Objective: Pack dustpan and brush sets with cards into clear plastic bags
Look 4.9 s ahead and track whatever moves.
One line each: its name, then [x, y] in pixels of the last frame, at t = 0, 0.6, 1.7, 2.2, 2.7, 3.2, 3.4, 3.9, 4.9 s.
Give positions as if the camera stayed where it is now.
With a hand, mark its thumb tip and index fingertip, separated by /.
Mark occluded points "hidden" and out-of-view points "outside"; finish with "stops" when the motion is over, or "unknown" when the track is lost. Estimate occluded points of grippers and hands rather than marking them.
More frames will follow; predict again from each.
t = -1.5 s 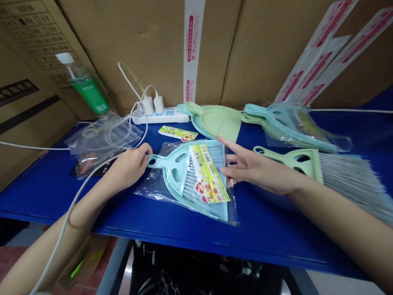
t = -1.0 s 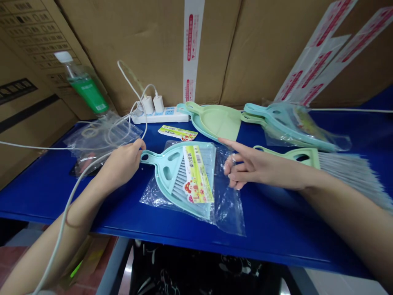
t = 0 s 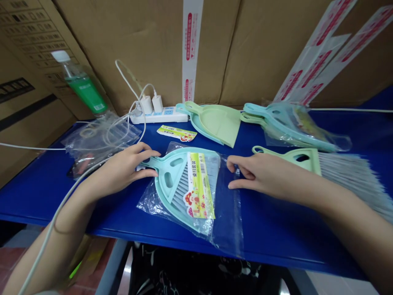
bagged blue dustpan and brush set with card: [187, 187] [186, 187] [197, 178] [194, 171] stops
left hand: [161, 172]/[161, 157] [153, 165]/[161, 156] [171, 203]/[180, 213] [168, 183]/[172, 186] [179, 192]/[186, 188] [176, 192]/[185, 189] [175, 191]/[185, 188] [174, 188]/[183, 187] [172, 194]/[171, 201]
right hand: [226, 185]/[234, 177] [224, 186]/[235, 177] [243, 182]/[241, 182] [224, 185]/[228, 191] [220, 183]/[227, 192] [224, 190]/[229, 198] [225, 191]/[228, 198] [226, 192]/[229, 200] [214, 189]/[225, 197]

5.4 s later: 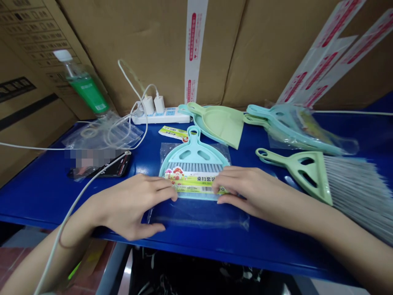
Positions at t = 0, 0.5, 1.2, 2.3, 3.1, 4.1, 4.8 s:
left hand: [165, 222]/[175, 205] [170, 186]/[171, 193] [173, 185]/[171, 193] [170, 176]/[182, 177] [173, 182]/[196, 181] [149, 169]/[163, 180] [164, 173]/[165, 172]
right hand: [217, 196]/[217, 199] [216, 203]/[220, 208] [224, 187]/[225, 195] [225, 181]/[211, 178] [204, 194]/[199, 183] [231, 187]/[232, 196] [232, 183]/[236, 180]

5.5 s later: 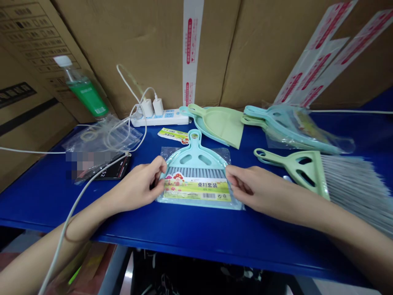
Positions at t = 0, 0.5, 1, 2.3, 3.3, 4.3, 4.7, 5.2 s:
left hand: [164, 179]/[164, 177] [166, 173]/[169, 174] [176, 190]/[193, 186] [154, 175]/[168, 187] [167, 180]/[165, 189] [170, 188]/[182, 185] [172, 191]/[192, 187] [170, 189]/[189, 186]
right hand: [233, 186]/[241, 190] [223, 177]/[224, 183] [202, 202]/[193, 188] [231, 189]/[235, 199] unknown

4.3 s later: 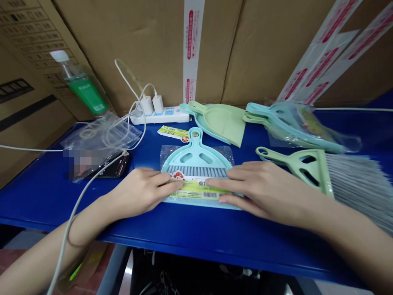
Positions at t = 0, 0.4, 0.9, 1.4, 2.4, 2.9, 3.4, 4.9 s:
bagged blue dustpan and brush set with card: [197, 174] [197, 174] [197, 173] [197, 174] [197, 173] [197, 174] [197, 174] [208, 166]
left hand: [169, 187]/[181, 184] [172, 191]/[192, 186] [169, 188]/[189, 185] [169, 190]/[190, 187] [170, 190]/[188, 186] [162, 184]/[175, 186] [158, 179]/[161, 184] [168, 183]/[179, 180]
right hand: [218, 196]/[208, 186] [203, 205]/[196, 189] [204, 199]/[200, 191] [206, 194]/[201, 191] [211, 194]/[205, 194] [224, 191]/[227, 199] [225, 192]/[235, 199] [218, 159]/[206, 156]

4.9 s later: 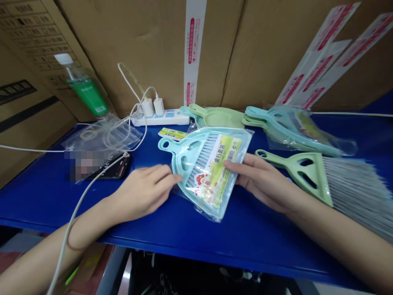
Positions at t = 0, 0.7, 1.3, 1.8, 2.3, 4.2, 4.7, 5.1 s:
left hand: [169, 184]/[179, 182] [172, 175]/[167, 161] [170, 177]/[168, 165] [172, 179]/[168, 170] [171, 177]/[165, 166] [160, 173]/[163, 171] stops
right hand: [218, 161]/[206, 158] [219, 160]/[209, 150] [220, 164]/[209, 151] [217, 173]/[212, 152] [219, 168]/[210, 143] unknown

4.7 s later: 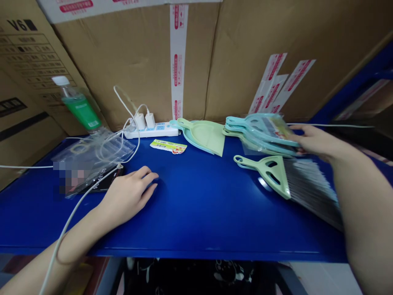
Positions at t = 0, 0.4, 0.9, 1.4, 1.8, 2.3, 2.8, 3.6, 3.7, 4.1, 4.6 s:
green dustpan: [206, 135] [206, 135] [206, 135] [206, 135] [207, 134] [206, 135] [190, 154] [188, 180] [191, 184] [196, 195] [197, 202]
green brush with grey bristles: [284, 176] [284, 176] [284, 176] [284, 176] [284, 176] [284, 176] [284, 176] [284, 176] [284, 176] [279, 183] [237, 212]
left hand: [154, 182]/[157, 180] [155, 183]/[158, 182] [155, 184]/[159, 183] [156, 184]/[159, 182] [156, 185]/[159, 184] [156, 185]/[159, 184] [156, 181]/[165, 167] [163, 193]/[164, 201] [164, 195]/[164, 203] [169, 204]/[170, 213] [155, 174]/[160, 174]

